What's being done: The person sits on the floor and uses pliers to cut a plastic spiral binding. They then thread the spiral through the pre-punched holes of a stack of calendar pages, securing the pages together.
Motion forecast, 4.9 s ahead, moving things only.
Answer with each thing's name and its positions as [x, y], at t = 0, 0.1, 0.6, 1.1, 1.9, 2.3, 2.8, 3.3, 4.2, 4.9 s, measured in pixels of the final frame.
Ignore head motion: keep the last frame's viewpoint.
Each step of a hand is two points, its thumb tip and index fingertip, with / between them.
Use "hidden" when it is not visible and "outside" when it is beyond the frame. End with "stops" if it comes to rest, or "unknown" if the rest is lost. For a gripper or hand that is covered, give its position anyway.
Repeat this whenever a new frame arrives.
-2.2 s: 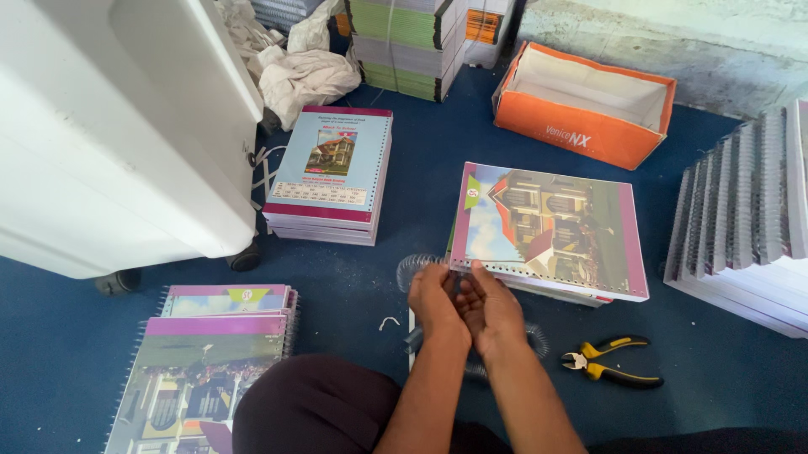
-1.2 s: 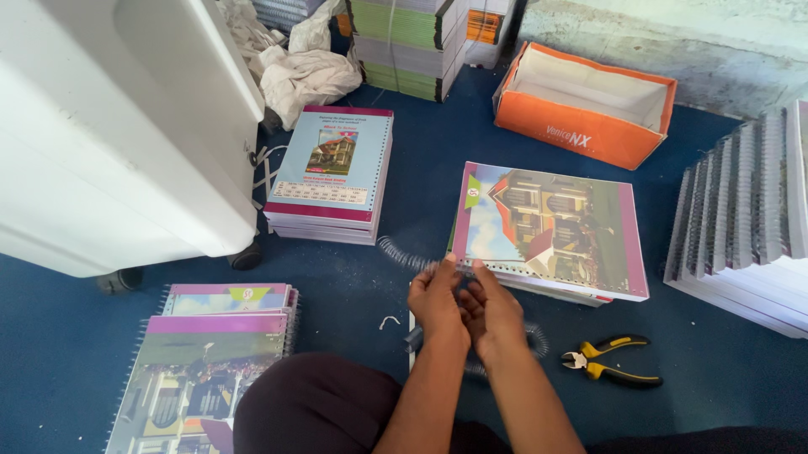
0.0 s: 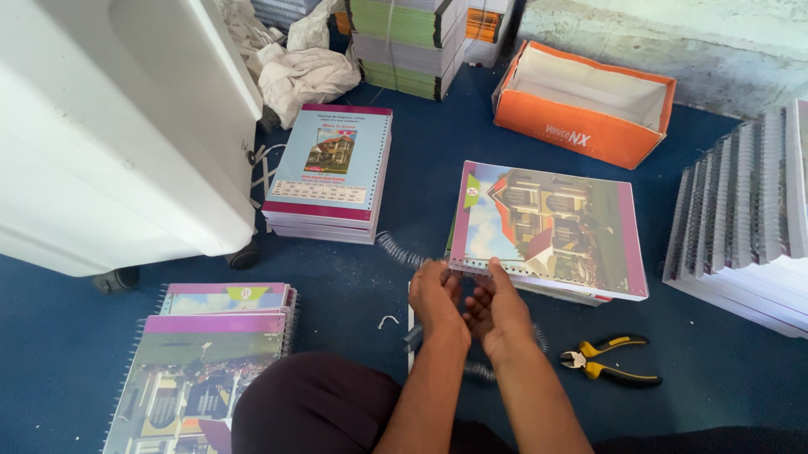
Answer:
left hand: [438, 260]/[440, 261] [443, 259]/[440, 261] [445, 256]/[448, 257] [452, 250]/[447, 261] [453, 256]/[443, 261] [458, 251]/[439, 262] [456, 253]/[441, 263] [447, 260]/[430, 256] stops
right hand: [495, 262]/[478, 280] [496, 259]/[477, 286] [486, 266]/[484, 269] [473, 272]/[475, 263] [482, 261]/[476, 277] [490, 274]/[490, 276] [497, 267]/[494, 273] [500, 267]/[489, 278] [499, 263]/[492, 276] [490, 259]/[483, 273]

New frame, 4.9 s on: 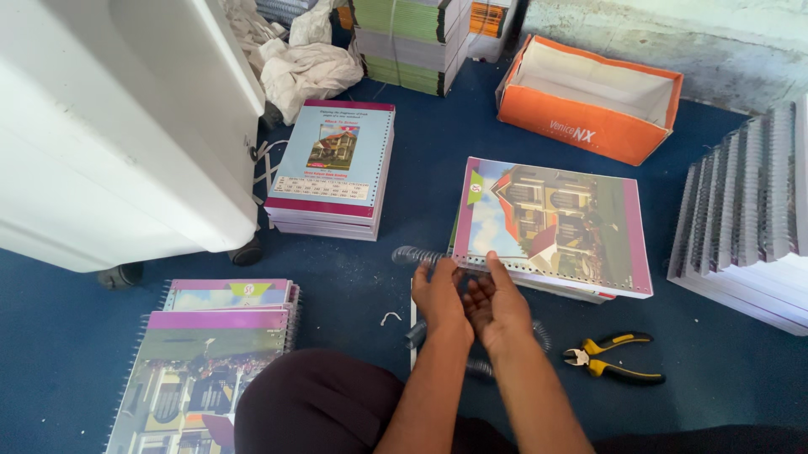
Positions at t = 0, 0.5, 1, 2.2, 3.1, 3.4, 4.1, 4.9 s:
left hand: [450, 257]/[434, 254] [441, 255]/[436, 257] [441, 250]/[441, 255] [448, 246]/[453, 257] [452, 247]/[447, 257] [450, 257]/[434, 251] [454, 262]/[430, 260] [455, 250]/[432, 264]
right hand: [492, 255]/[486, 270] [506, 255]/[486, 273] [489, 259]/[489, 264] [509, 276]/[511, 273] [491, 267]/[495, 261] [495, 259]/[486, 272] [498, 258]/[490, 268] [497, 265]/[493, 272]

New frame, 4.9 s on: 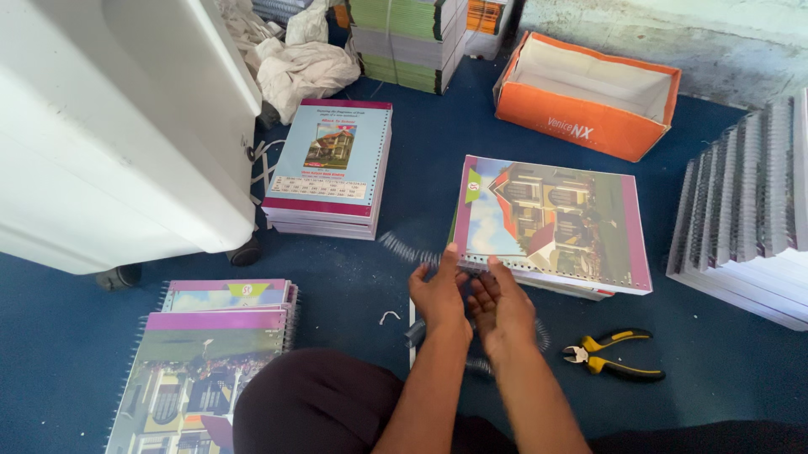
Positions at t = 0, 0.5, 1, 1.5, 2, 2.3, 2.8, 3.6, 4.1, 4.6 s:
right hand: [495, 263]/[491, 270] [510, 278]/[511, 274] [512, 269]/[507, 270] [517, 264]/[506, 269] [518, 262]/[501, 276] [515, 257]/[500, 277] [523, 256]/[500, 273] [501, 264]/[496, 257] [502, 255]/[491, 267] [497, 257]/[492, 263]

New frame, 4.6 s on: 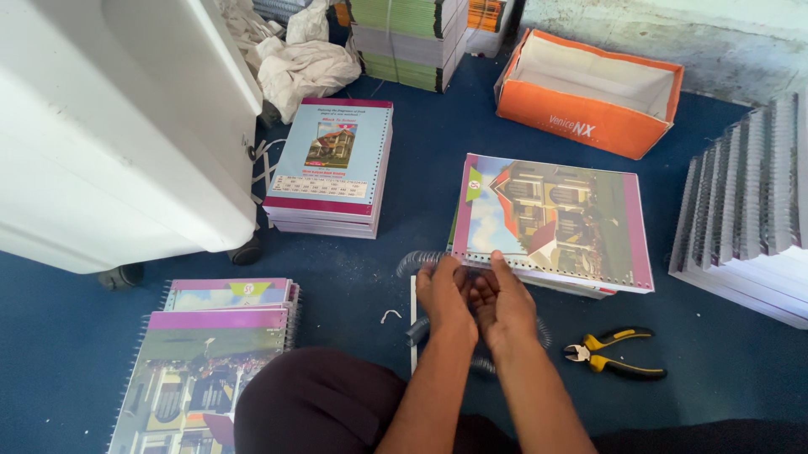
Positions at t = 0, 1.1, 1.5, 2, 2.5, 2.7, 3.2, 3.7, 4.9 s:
left hand: [454, 256]/[441, 255] [445, 247]/[460, 270] [444, 248]/[459, 256] [445, 248]/[458, 249] [458, 258]/[451, 254] [459, 258]/[452, 254] [458, 257]/[445, 254] stops
right hand: [497, 256]/[493, 262] [516, 275]/[509, 273] [518, 280]/[520, 276] [520, 270]/[516, 271] [524, 268]/[511, 278] [519, 262]/[509, 277] [524, 258]/[504, 275] [504, 267]/[510, 259] [498, 265]/[500, 264]

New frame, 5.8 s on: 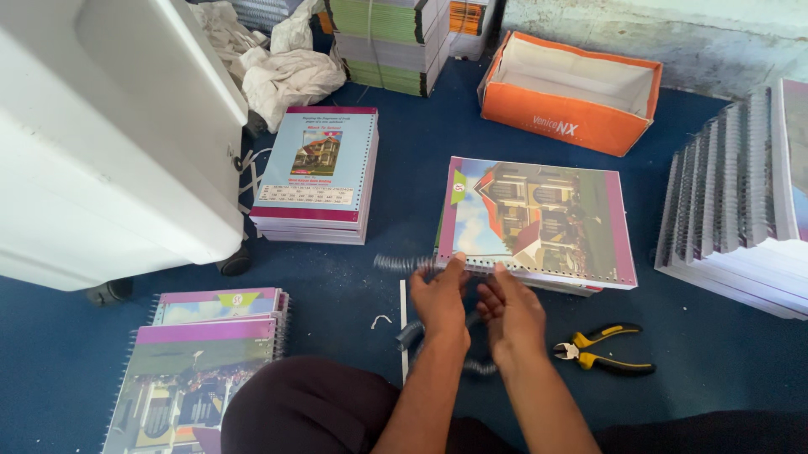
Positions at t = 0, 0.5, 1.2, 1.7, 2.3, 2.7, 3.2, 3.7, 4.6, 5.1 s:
left hand: [461, 257]/[438, 260] [459, 254]/[440, 261] [446, 258]/[445, 260] [447, 262]/[424, 261] [445, 259]/[433, 259] [446, 254]/[437, 264] [451, 254]/[429, 265] [453, 258]/[432, 263] [440, 250]/[438, 265] [441, 251]/[442, 265]
right hand: [501, 269]/[499, 275] [515, 276]/[516, 278] [517, 266]/[506, 274] [519, 260]/[494, 280] [508, 258]/[493, 275] [491, 269]/[498, 261] [488, 267]/[493, 263] [496, 259]/[488, 262] [514, 281]/[518, 280] [523, 280]/[527, 281]

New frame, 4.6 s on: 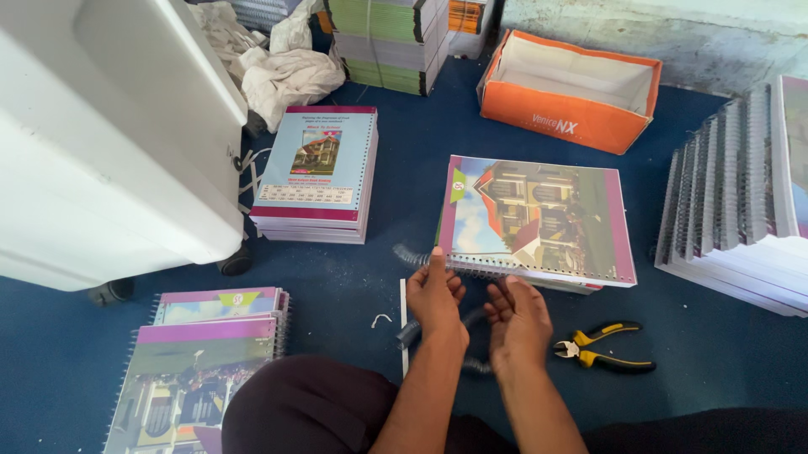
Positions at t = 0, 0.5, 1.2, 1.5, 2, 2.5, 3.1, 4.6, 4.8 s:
left hand: [438, 250]/[436, 264] [439, 250]/[441, 265] [452, 257]/[456, 259] [452, 258]/[449, 257] [447, 274]/[438, 263] [441, 276]/[441, 262] [453, 257]/[454, 262] [452, 251]/[457, 273] [453, 250]/[457, 272]
right hand: [513, 280]/[516, 279] [521, 279]/[526, 280] [525, 264]/[506, 281] [525, 258]/[499, 270] [503, 263]/[499, 268] [494, 272]/[498, 261] [497, 263]/[493, 263] [519, 276]/[519, 276] [526, 276]/[528, 277]

